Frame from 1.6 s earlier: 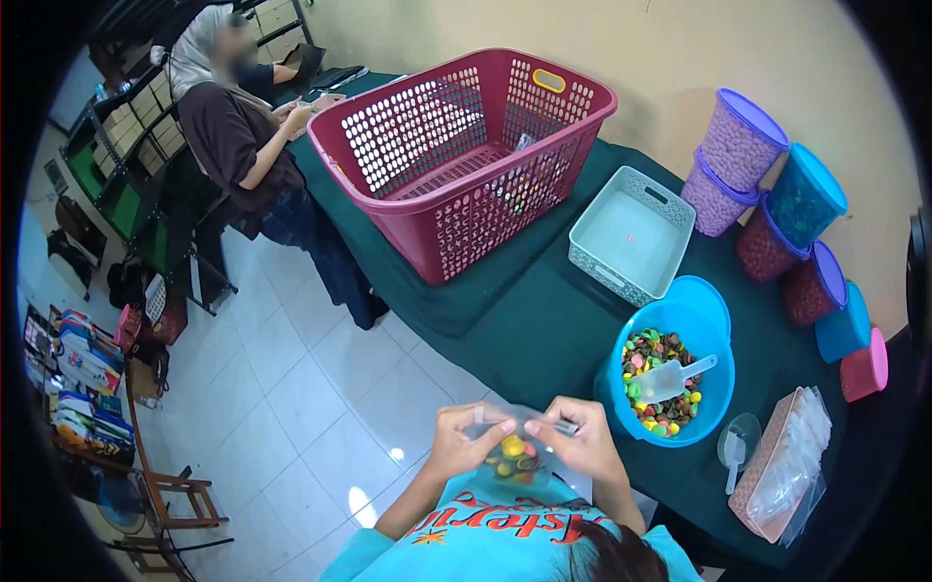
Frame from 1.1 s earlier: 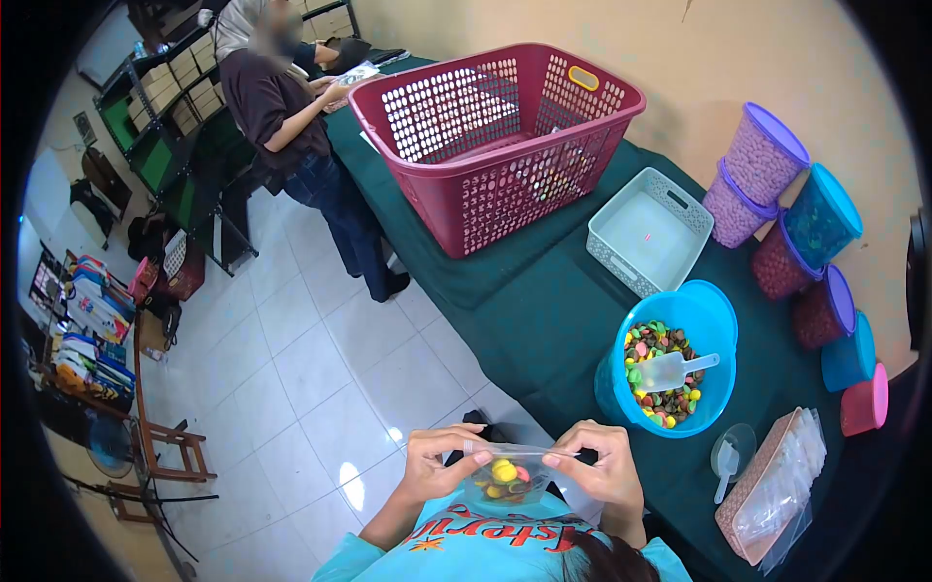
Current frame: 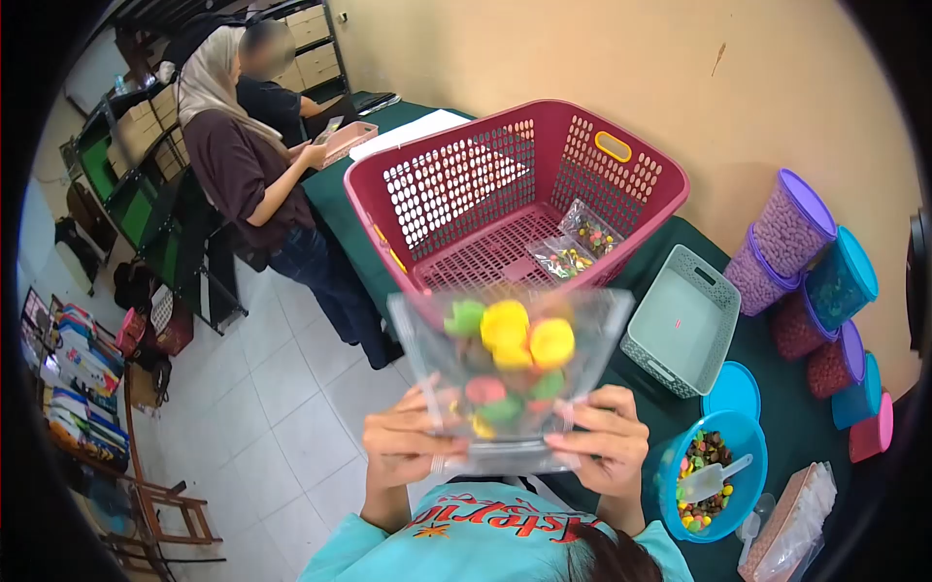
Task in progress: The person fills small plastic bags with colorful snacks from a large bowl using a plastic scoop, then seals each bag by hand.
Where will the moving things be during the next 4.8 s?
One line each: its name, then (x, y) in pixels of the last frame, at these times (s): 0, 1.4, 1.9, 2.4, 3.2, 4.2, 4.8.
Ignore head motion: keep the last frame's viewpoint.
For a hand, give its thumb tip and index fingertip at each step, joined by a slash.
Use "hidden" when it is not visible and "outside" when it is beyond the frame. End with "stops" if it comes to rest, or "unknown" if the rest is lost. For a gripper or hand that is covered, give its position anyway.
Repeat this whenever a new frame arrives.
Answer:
left hand: (467, 462)/(463, 441) outside outside outside outside/(783, 580) outside outside
right hand: (549, 455)/(549, 436) outside outside outside (780, 574)/(790, 568) outside/(771, 577) (714, 581)/(718, 576)

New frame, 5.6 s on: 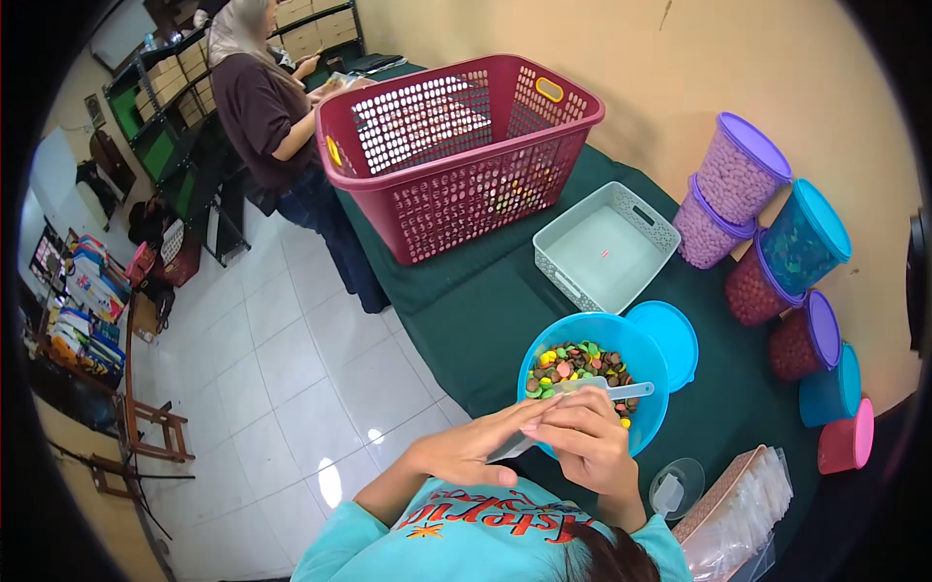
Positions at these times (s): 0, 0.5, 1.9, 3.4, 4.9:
clear plastic zip bag: (527, 434) (503, 360) (523, 361) (564, 358) (506, 408)
left hand: (507, 481)/(549, 399) (453, 405)/(559, 332) (437, 349)/(526, 295) (484, 322)/(489, 301) (486, 442)/(529, 385)
right hand: (547, 438)/(529, 427) (515, 374)/(509, 354) (544, 410)/(546, 400) (586, 418)/(593, 417) (606, 410)/(618, 386)

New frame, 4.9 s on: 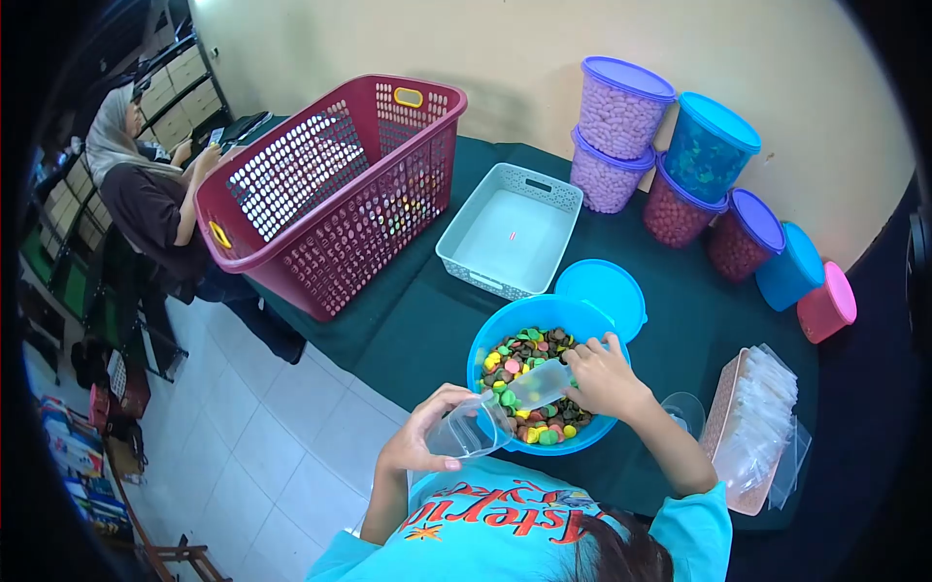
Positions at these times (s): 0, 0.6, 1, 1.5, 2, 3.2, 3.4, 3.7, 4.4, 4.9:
clear plastic zip bag: (465, 431) (455, 438) (443, 397) (455, 355) (455, 356) (440, 421) (443, 403) (449, 371) (451, 339) (455, 374)
large translucent plastic scoop: (545, 383) (556, 328) (535, 320) (520, 339) (545, 381) (559, 343) (553, 345) (546, 350) (525, 383) (526, 383)
left hand: (461, 471)/(479, 400) (461, 478)/(460, 405) (439, 441)/(460, 370) (433, 389)/(478, 335) (432, 394)/(474, 335) (435, 467)/(443, 388) (435, 450)/(449, 372) (435, 414)/(458, 342) (429, 356)/(474, 317) (447, 415)/(468, 339)
right hand: (569, 388)/(571, 361) (583, 341)/(580, 327) (570, 337)/(558, 317) (551, 355)/(539, 334) (566, 390)/(552, 381) (585, 345)/(570, 328) (584, 354)/(572, 336) (573, 363)/(567, 346) (544, 388)/(543, 390) (549, 377)/(549, 378)

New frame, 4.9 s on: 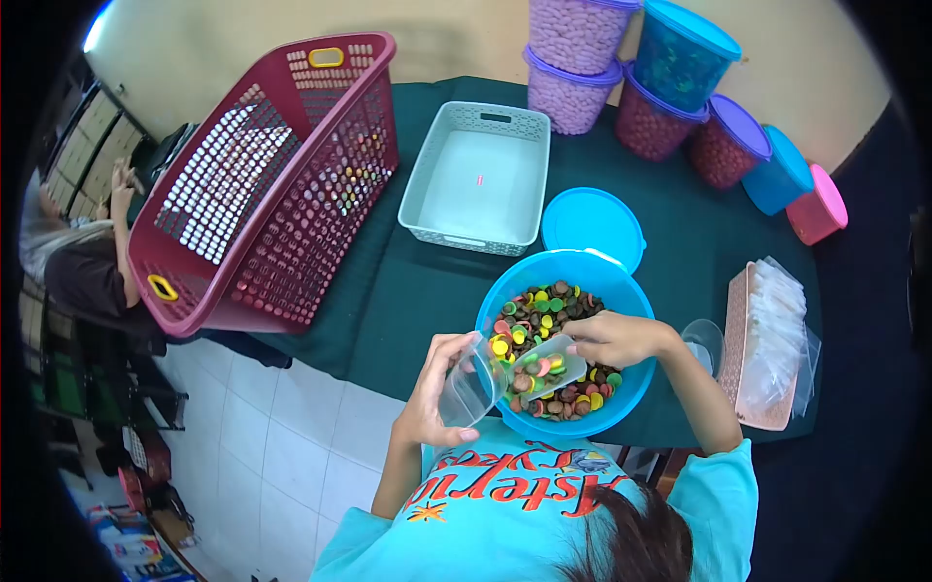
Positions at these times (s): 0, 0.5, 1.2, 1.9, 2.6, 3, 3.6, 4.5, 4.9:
clear plastic zip bag: (470, 386) (496, 405) (485, 370) (455, 337) (460, 346) (458, 343) (466, 351) (472, 359) (480, 367)
large translucent plastic scoop: (549, 365) (571, 341) (606, 307) (616, 314) (579, 339) (580, 341) (572, 357) (568, 341) (556, 348)
left hand: (476, 439)/(472, 336) (528, 443)/(464, 355) (492, 418)/(474, 322) (411, 359)/(483, 306) (416, 377)/(488, 320) (415, 369)/(487, 320) (425, 382)/(490, 322) (440, 402)/(485, 325) (462, 423)/(477, 327)
right hand: (572, 350)/(568, 347) (602, 320)/(600, 309) (651, 319)/(649, 294) (624, 343)/(635, 308) (581, 371)/(585, 331) (577, 378)/(590, 335) (569, 391)/(580, 346) (572, 366)/(572, 333) (565, 373)/(556, 341)

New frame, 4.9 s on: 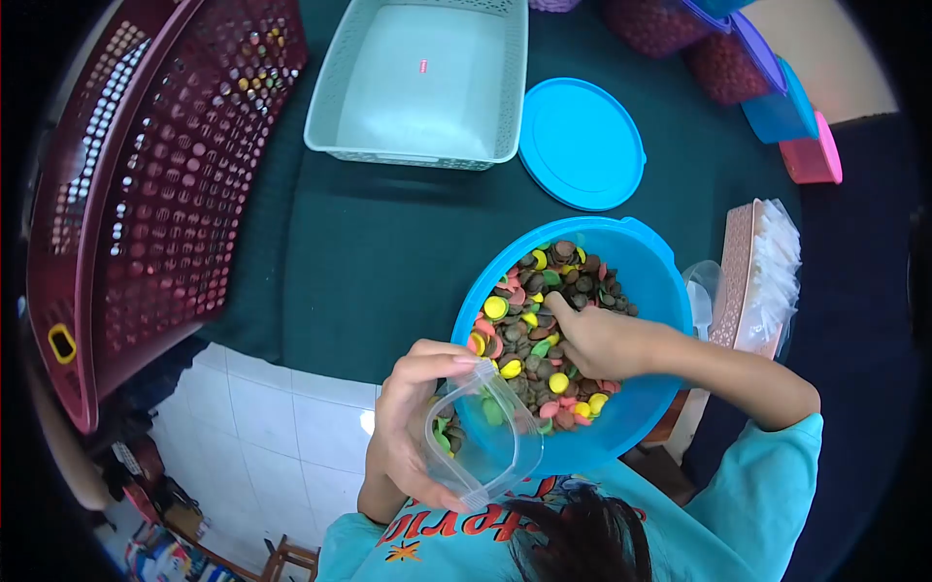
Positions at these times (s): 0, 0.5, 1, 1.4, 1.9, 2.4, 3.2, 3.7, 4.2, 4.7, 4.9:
clear plastic zip bag: (479, 434) (461, 474) (470, 482) (464, 443) (496, 379) (539, 445) (463, 461) (431, 449) (416, 446) (463, 428) (499, 452)
large translucent plastic scoop: (555, 316) (571, 373) (564, 339) (553, 350) (630, 351) (680, 417) (622, 319) (592, 345) (544, 382) (636, 420) (633, 478)
left hand: (469, 516)/(462, 362) (478, 546)/(432, 407) (487, 564)/(433, 412) (461, 538)/(443, 358) (503, 482)/(472, 275) (572, 476)/(536, 387) (478, 510)/(451, 396) (412, 507)/(452, 384) (387, 496)/(453, 388) (464, 477)/(485, 370) (519, 489)/(533, 387)
right hand: (570, 355)/(552, 303) (620, 399)/(591, 351) (605, 364)/(576, 310) (589, 374)/(572, 318) (658, 365)/(627, 322) (709, 375)/(686, 358) (647, 345)/(637, 279) (615, 375)/(612, 318) (557, 424)/(576, 354) (647, 475)/(651, 375) (649, 499)/(667, 413)

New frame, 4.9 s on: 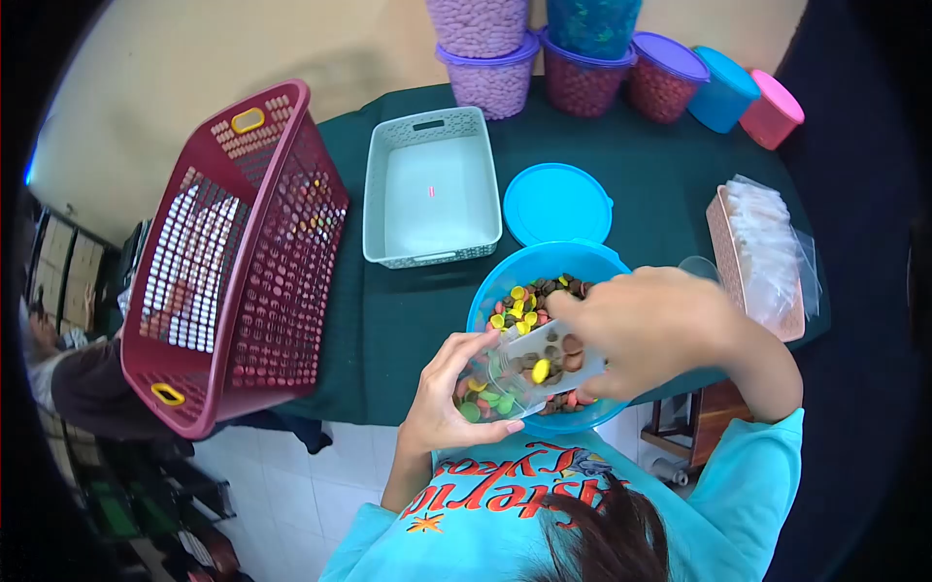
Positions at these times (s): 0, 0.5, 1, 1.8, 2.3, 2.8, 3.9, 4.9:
clear plastic zip bag: (491, 386) (473, 408) (412, 429) (524, 336) (514, 370) (577, 398) (649, 400) (633, 366)
large translucent plastic scoop: (550, 359) (587, 330) (563, 349) (595, 336) stops
left hand: (517, 421)/(498, 337) (488, 449)/(453, 366) (341, 446)/(384, 362) (531, 411)/(529, 325) (522, 428)/(529, 359) (603, 434)/(591, 377) (523, 482)/(507, 445) (502, 380)/(487, 328)
right hand: (590, 390)/(575, 326) (629, 326)/(600, 292) (587, 368)/(567, 324) (540, 401)/(558, 333) (508, 435)/(555, 364) (600, 465)/(625, 426) (693, 414)/(686, 399) (678, 402)/(674, 375)

